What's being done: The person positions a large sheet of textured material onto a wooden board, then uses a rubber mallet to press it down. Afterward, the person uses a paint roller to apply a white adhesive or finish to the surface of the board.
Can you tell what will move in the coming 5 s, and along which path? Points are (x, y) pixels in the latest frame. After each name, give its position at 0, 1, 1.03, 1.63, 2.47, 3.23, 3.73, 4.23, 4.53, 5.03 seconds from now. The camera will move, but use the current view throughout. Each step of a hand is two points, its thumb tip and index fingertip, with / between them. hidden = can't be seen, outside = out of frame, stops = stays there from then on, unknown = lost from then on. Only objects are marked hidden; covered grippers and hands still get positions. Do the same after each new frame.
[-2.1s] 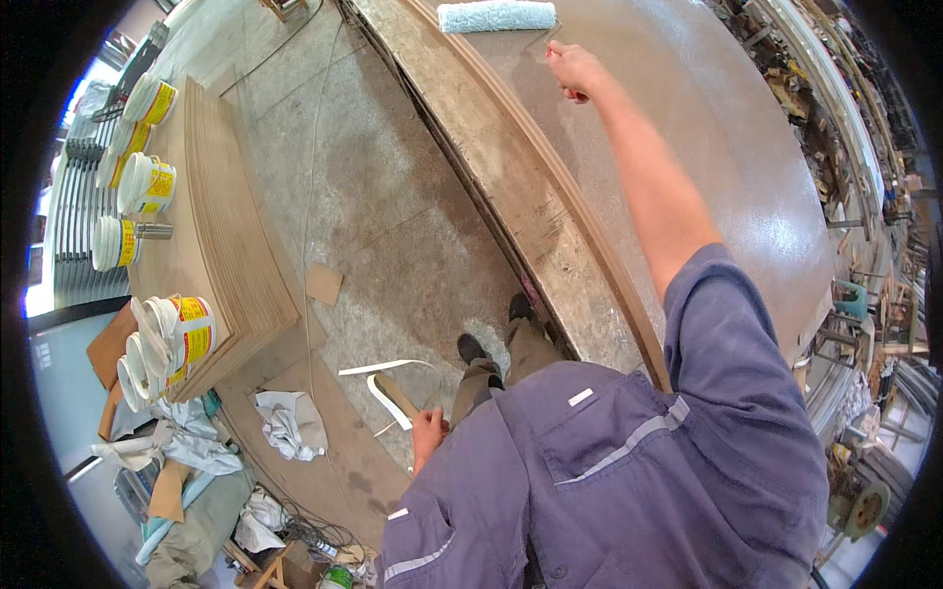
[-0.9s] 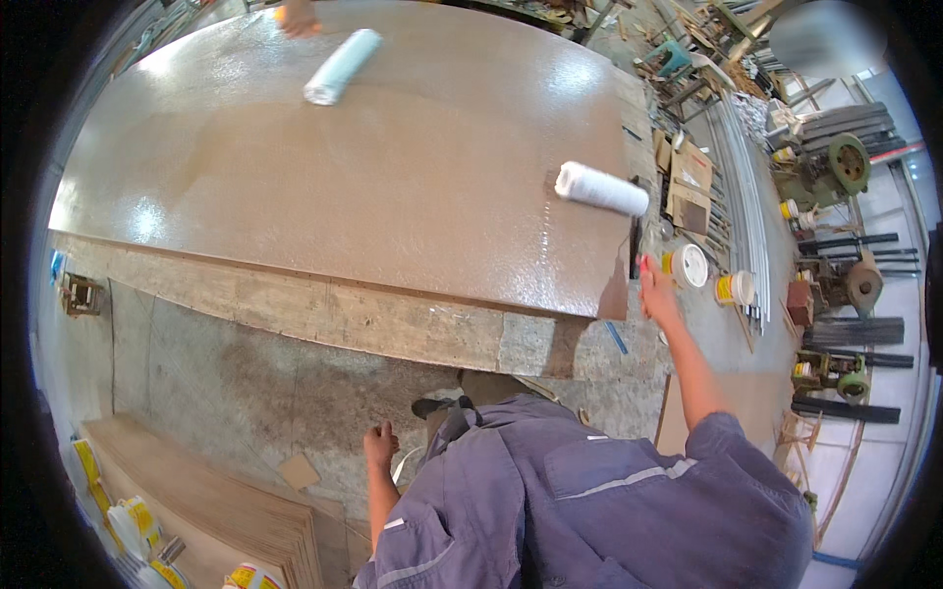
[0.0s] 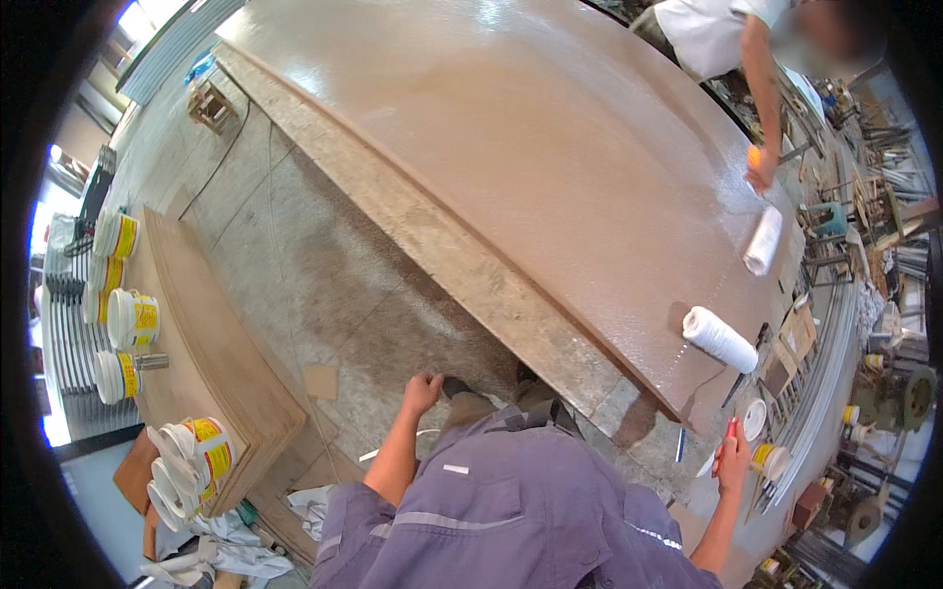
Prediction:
white paint roller with red handle: (722, 342) (554, 2) (530, 6) (473, 131) (296, 34) (334, 63) (321, 50) (239, 18) (234, 26) (297, 54)
left hand: (441, 379)/(435, 389) (361, 419)/(366, 433) (358, 408)/(364, 422) (317, 321)/(320, 333) (266, 335)/(272, 344) (240, 220)/(241, 229) (225, 231)/(225, 240) (210, 228)/(211, 233) (209, 198)/(211, 206) (213, 166)/(213, 174)
right hand: (733, 433)/(736, 415) (502, 36)/(513, 43) (500, 31)/(511, 36) (540, 150)/(538, 148) (329, 27)/(335, 27) (354, 57)/(360, 59) (335, 38)/(339, 42) (255, 13)/(262, 15) (253, 24)/(258, 26) (295, 44)/(305, 42)

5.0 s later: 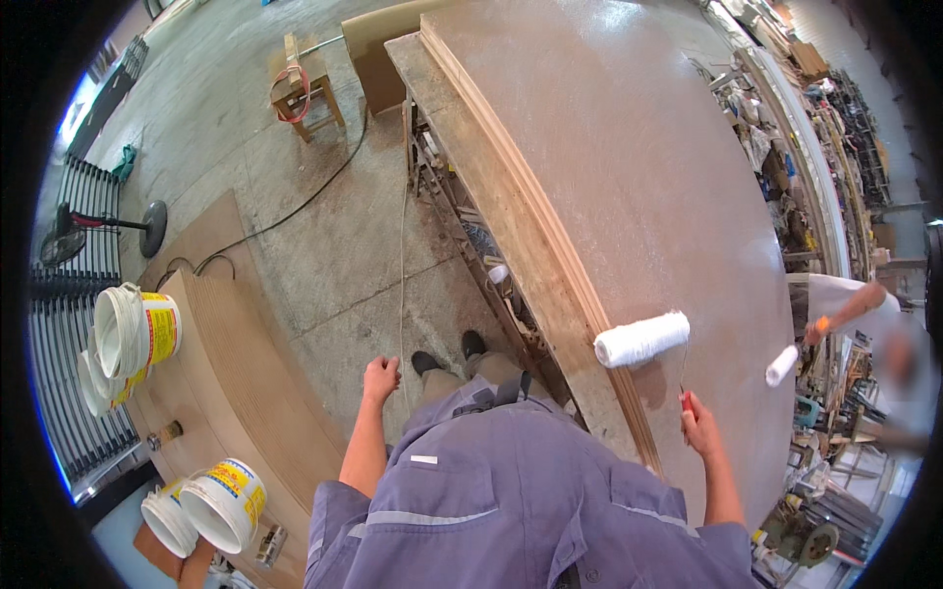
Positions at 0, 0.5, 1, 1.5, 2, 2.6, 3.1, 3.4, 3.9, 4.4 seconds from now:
white paint roller with red handle: (644, 340) (543, 102) outside (501, 73) (473, 35) (587, 11) (554, 32) (475, 79) (656, 69) (655, 17)
left hand: (396, 359)/(394, 370) (357, 364)/(358, 375) (355, 313)/(355, 327) (350, 226)/(344, 239) (309, 241)/(303, 252) (304, 141)/(300, 155) (302, 130)/(295, 138) (318, 99)/(312, 107) (285, 93)/(282, 103) (267, 113)/(260, 126)
right hand: (687, 411)/(686, 392) (611, 165)/(607, 151) (501, 36)/(504, 38) (569, 123)/(572, 109) (505, 89)/(513, 88) (590, 47)/(590, 52) (530, 72)/(534, 79) (409, 110)/(427, 119) (644, 88)/(633, 103) (649, 31)/(645, 39)

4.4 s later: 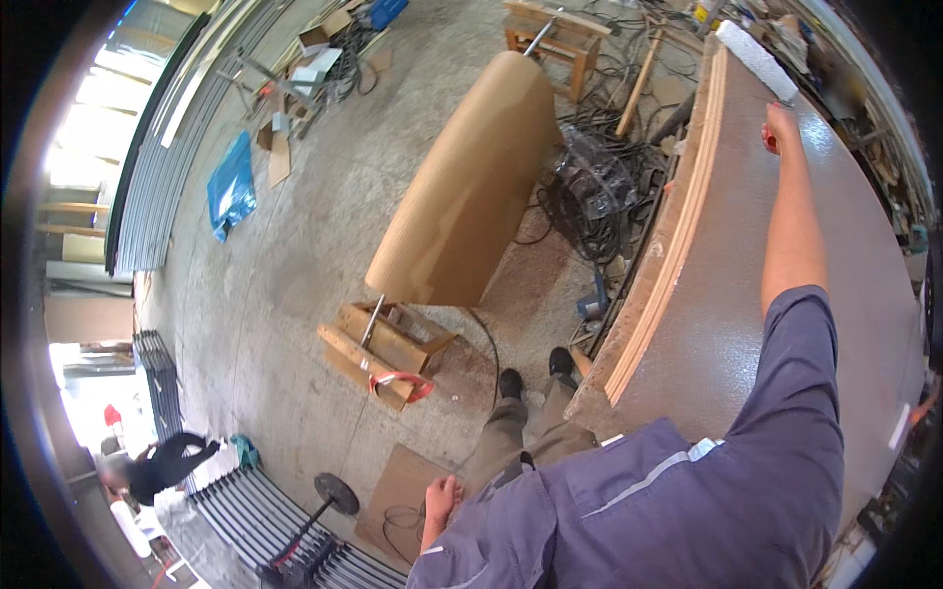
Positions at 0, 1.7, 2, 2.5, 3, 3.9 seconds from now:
white paint roller with red handle: (757, 62) (726, 353) (815, 348) (889, 390) (898, 396) (898, 452)
left hand: (453, 479)/(454, 485) (647, 418)/(609, 404) (787, 375)/(762, 357) (884, 387)/(879, 365) (897, 393)/(895, 376) (896, 452)/(896, 439)
right hand: (768, 99)/(764, 110) (663, 527)/(657, 530) (627, 568)/(621, 568) (637, 568)/(632, 566) (677, 580)/(675, 581) (763, 571)/(764, 571)

